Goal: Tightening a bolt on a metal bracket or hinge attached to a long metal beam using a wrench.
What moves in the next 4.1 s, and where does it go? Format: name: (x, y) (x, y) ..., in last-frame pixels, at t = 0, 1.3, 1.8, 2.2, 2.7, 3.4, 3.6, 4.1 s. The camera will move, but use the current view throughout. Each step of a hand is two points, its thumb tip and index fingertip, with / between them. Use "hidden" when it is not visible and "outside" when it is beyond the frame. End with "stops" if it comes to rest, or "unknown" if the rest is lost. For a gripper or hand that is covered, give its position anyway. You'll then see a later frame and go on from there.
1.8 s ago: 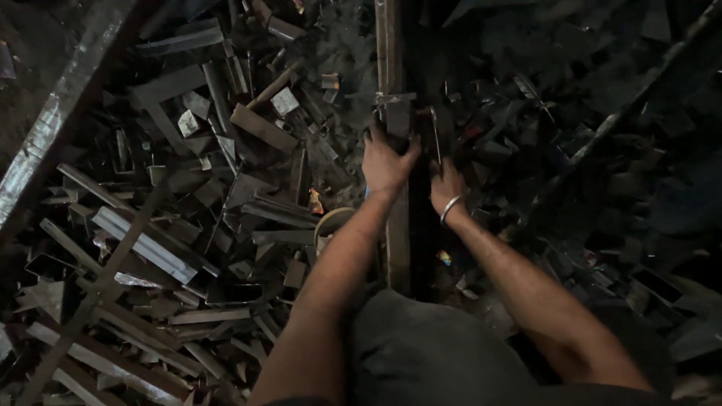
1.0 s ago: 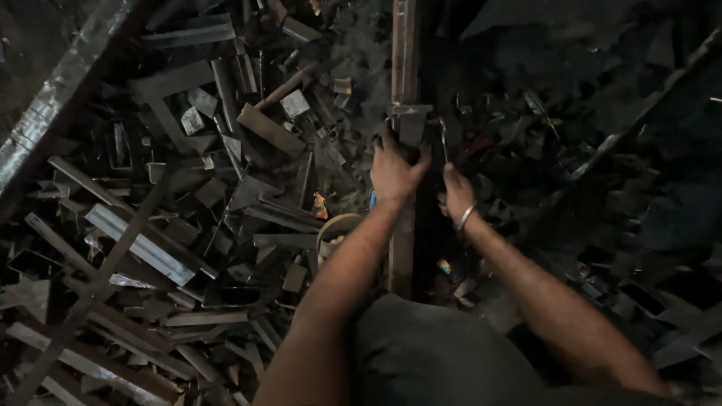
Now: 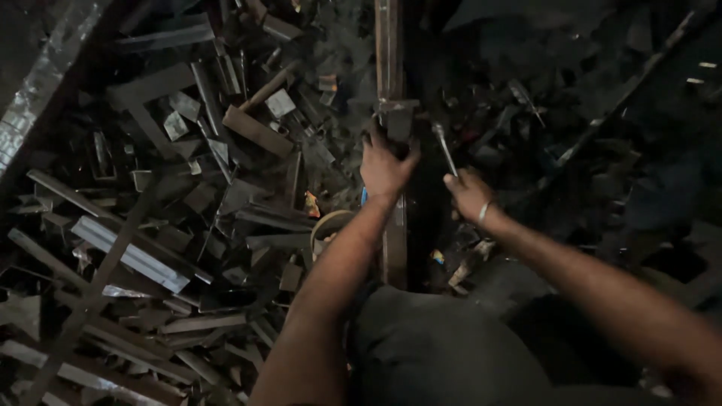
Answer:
steel open-ended wrench: (447, 153) (433, 144) (437, 140) (442, 137) (451, 138) (429, 145) stops
right hand: (446, 178)/(448, 187) (430, 163)/(434, 165) (439, 159)/(434, 172) (453, 144)/(449, 174) (445, 165)/(447, 177) (427, 167)/(430, 166) (429, 167)/(427, 167) (435, 172)/(436, 165)

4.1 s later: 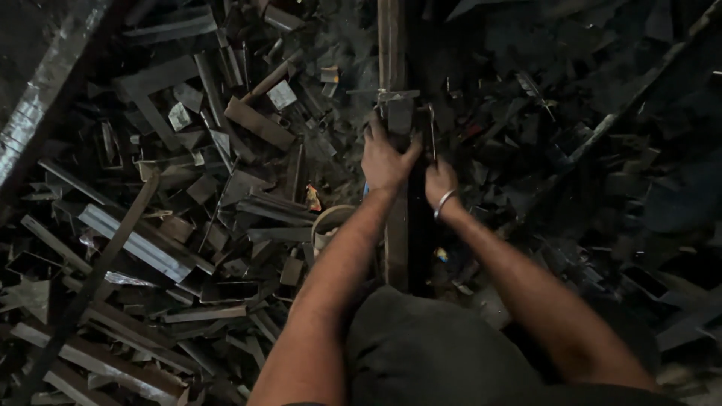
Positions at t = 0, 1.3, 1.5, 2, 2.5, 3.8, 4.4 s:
steel open-ended wrench: (433, 140) (478, 99) (451, 137) (430, 136) (430, 134) (431, 134) (431, 127)
right hand: (435, 166)/(437, 159) (480, 131)/(489, 149) (455, 161)/(458, 172) (426, 161)/(432, 166) (430, 168)/(435, 158) (428, 164)/(434, 159) (440, 145)/(437, 167)

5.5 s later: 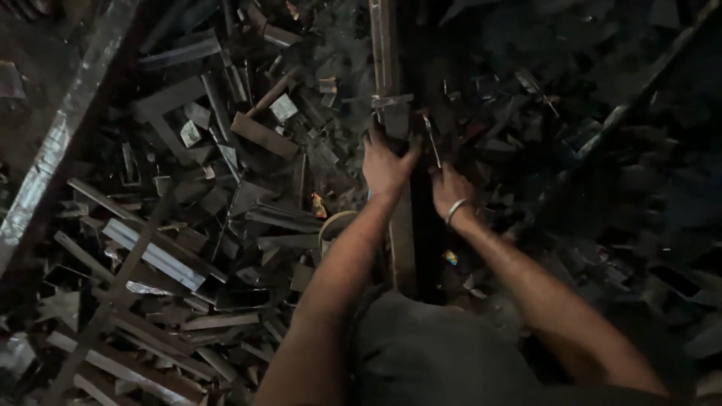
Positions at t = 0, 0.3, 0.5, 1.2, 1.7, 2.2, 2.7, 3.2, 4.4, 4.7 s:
steel open-ended wrench: (433, 145) (432, 144) (432, 141) (432, 125) (436, 139) (441, 153) (445, 167) (445, 167) (451, 164) (452, 163)
left hand: (418, 142)/(372, 123) (418, 140)/(371, 120) (417, 139)/(375, 123) (409, 136)/(363, 120) (414, 140)/(371, 121) (406, 139)/(361, 118) (404, 142)/(361, 118) (397, 149)/(353, 131) (413, 141)/(367, 123) (422, 138)/(377, 114)
right hand: (436, 171)/(443, 171) (432, 177)/(440, 161) (429, 173)/(440, 162) (431, 150)/(439, 168) (438, 136)/(460, 120) (395, 72)/(396, 63) (387, 77)/(390, 69) (385, 89)/(388, 74) (465, 126)/(473, 123) (451, 185)/(462, 181)

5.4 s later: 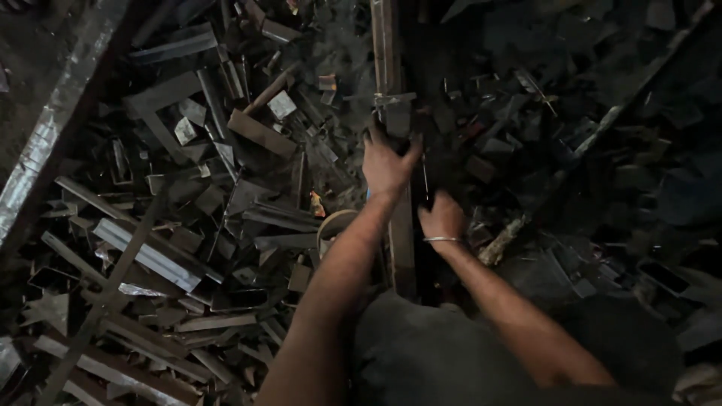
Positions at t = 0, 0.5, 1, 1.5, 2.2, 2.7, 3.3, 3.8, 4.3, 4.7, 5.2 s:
steel open-ended wrench: (425, 176) (445, 160) (437, 147) (435, 144) (447, 111) (437, 141) (434, 136) (444, 111) (448, 147) (440, 149) (442, 145)
right hand: (422, 206)/(434, 200) (440, 186)/(449, 172) (441, 175)/(444, 156) (435, 181)/(442, 156) (444, 136)/(447, 137) (439, 169)/(442, 165) (437, 165)/(439, 161) (443, 138)/(444, 138) (445, 166)/(455, 153) (445, 169)/(444, 155) (448, 177)/(446, 157)

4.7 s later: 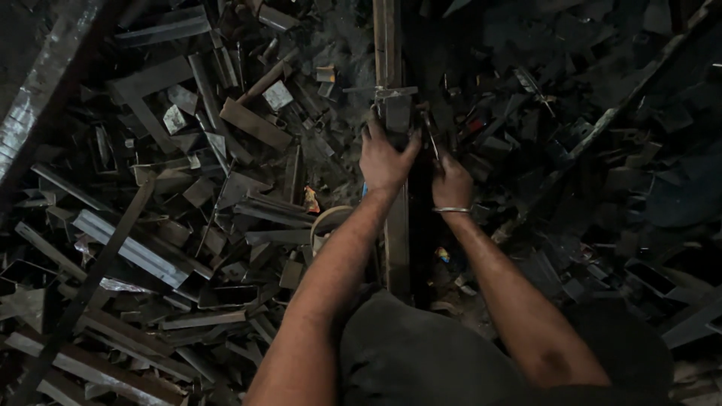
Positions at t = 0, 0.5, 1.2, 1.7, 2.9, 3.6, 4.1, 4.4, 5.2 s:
steel open-ended wrench: (434, 143) (436, 139) (439, 139) (440, 136) (441, 133) (443, 118) (466, 131) (443, 149) (440, 149)
left hand: (420, 134)/(369, 113) (420, 133)/(367, 107) (421, 143)/(367, 114) (421, 144)/(367, 116) (422, 145)/(369, 117) (420, 144)/(372, 114) (420, 151)/(369, 121) (424, 155)/(369, 128) (424, 154)/(368, 132)
right hand: (437, 163)/(437, 148) (441, 171)/(439, 150) (438, 155)/(441, 144) (436, 151)/(439, 146) (440, 148)/(439, 144) (444, 125)/(450, 143) (471, 160)/(474, 159) (444, 173)/(454, 168) (436, 165)/(444, 162)

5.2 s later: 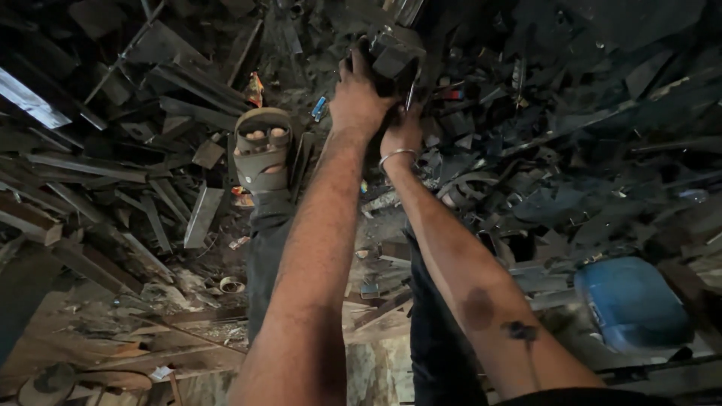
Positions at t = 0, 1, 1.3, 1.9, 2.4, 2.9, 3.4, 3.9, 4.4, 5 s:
steel open-ended wrench: (411, 94) (409, 96) (410, 101) (413, 92) (412, 91) (426, 73) (421, 98) (423, 94) (418, 92) (419, 88)
right hand: (400, 109)/(408, 108) (398, 113)/(401, 112) (396, 121)/(398, 119) (402, 108)/(416, 98) (395, 109)/(409, 109) (411, 102)/(411, 103) (410, 126)/(417, 113) (414, 116)/(422, 113) (409, 112)/(417, 109) (410, 109)/(418, 109)

